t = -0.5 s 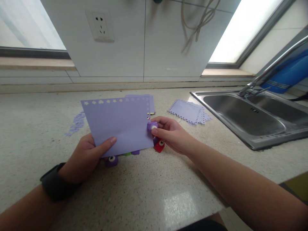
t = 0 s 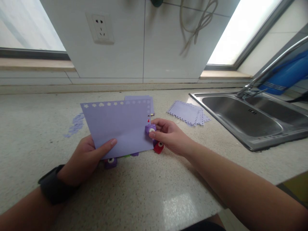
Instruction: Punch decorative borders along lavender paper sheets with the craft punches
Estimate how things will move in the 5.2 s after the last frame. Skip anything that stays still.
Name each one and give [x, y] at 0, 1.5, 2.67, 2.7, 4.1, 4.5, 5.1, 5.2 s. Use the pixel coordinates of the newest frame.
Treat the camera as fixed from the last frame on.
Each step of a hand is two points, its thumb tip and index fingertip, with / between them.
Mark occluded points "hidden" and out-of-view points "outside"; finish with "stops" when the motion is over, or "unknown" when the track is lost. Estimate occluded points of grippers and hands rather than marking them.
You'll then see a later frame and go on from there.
right hand: [148, 134]/[147, 127] [151, 128]/[148, 125] [149, 131]/[148, 125] [150, 130]/[148, 125] [150, 130]/[148, 125] [148, 131]/[147, 126] [148, 133]/[147, 126] [148, 134]/[146, 127]

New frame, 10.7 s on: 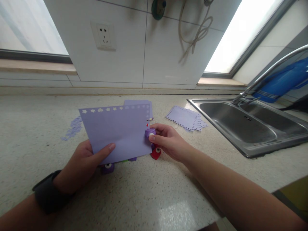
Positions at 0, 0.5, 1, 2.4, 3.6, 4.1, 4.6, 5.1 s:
lavender paper sheet with punched border: [117, 133] [118, 134] [119, 135] [112, 156] [126, 195] [121, 207] [123, 206] [121, 144]
purple craft punch: [150, 133] [150, 135] [150, 136] [161, 160] [169, 172] [168, 178] [167, 174] [162, 148]
left hand: [117, 144]/[117, 140] [117, 146]/[119, 141] [118, 144]/[120, 140] [108, 157]/[123, 152] [104, 156]/[124, 148] [100, 157]/[115, 149] [100, 159]/[113, 152] [85, 148]/[40, 101]
right hand: [147, 139]/[146, 132] [147, 140]/[145, 133] [147, 142]/[149, 137] [157, 173]/[155, 159] [163, 177]/[162, 173] [158, 187]/[157, 184] [157, 181]/[154, 176] [158, 158]/[162, 148]

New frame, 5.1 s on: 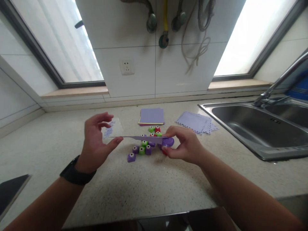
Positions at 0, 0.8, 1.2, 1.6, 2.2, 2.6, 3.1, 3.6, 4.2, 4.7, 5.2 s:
lavender paper sheet with punched border: [141, 138] [143, 129] [143, 128] [141, 128] [141, 127] [139, 127] [135, 126] [135, 128] [136, 127] [135, 128] [138, 130]
purple craft punch: [167, 142] [167, 134] [164, 134] [161, 132] [161, 133] [158, 134] [168, 125] [170, 128] [169, 130] stops
left hand: [122, 139]/[108, 115] [132, 138]/[134, 133] [132, 136]/[134, 134] [132, 138]/[133, 135] [132, 140]/[132, 133] [130, 137]/[130, 133] [127, 134]/[127, 131] [129, 138]/[130, 135] [129, 137]/[129, 134] [128, 138]/[128, 134] [131, 139]/[131, 136]
right hand: [164, 149]/[166, 141] [163, 137]/[167, 134] [162, 135]/[164, 133] [161, 132]/[158, 131] [159, 133]/[156, 133] [158, 133]/[155, 133] [169, 120]/[166, 124] [168, 124]/[167, 128] [167, 126]/[167, 130] [167, 127]/[166, 128] [168, 127]/[169, 130]

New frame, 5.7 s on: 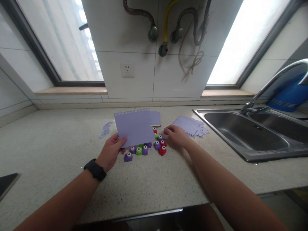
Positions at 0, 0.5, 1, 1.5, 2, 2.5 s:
lavender paper sheet with punched border: [135, 128] [134, 128] [132, 129] [133, 128] [145, 115] [148, 118]
left hand: [129, 138]/[129, 133] [129, 138]/[128, 134] [128, 138]/[127, 136] [128, 137]/[128, 133] [139, 120]/[138, 120] [141, 120]/[138, 121]
right hand: [165, 129]/[164, 132] [165, 130]/[164, 133] [164, 132]/[162, 134] [158, 137]/[157, 137] stops

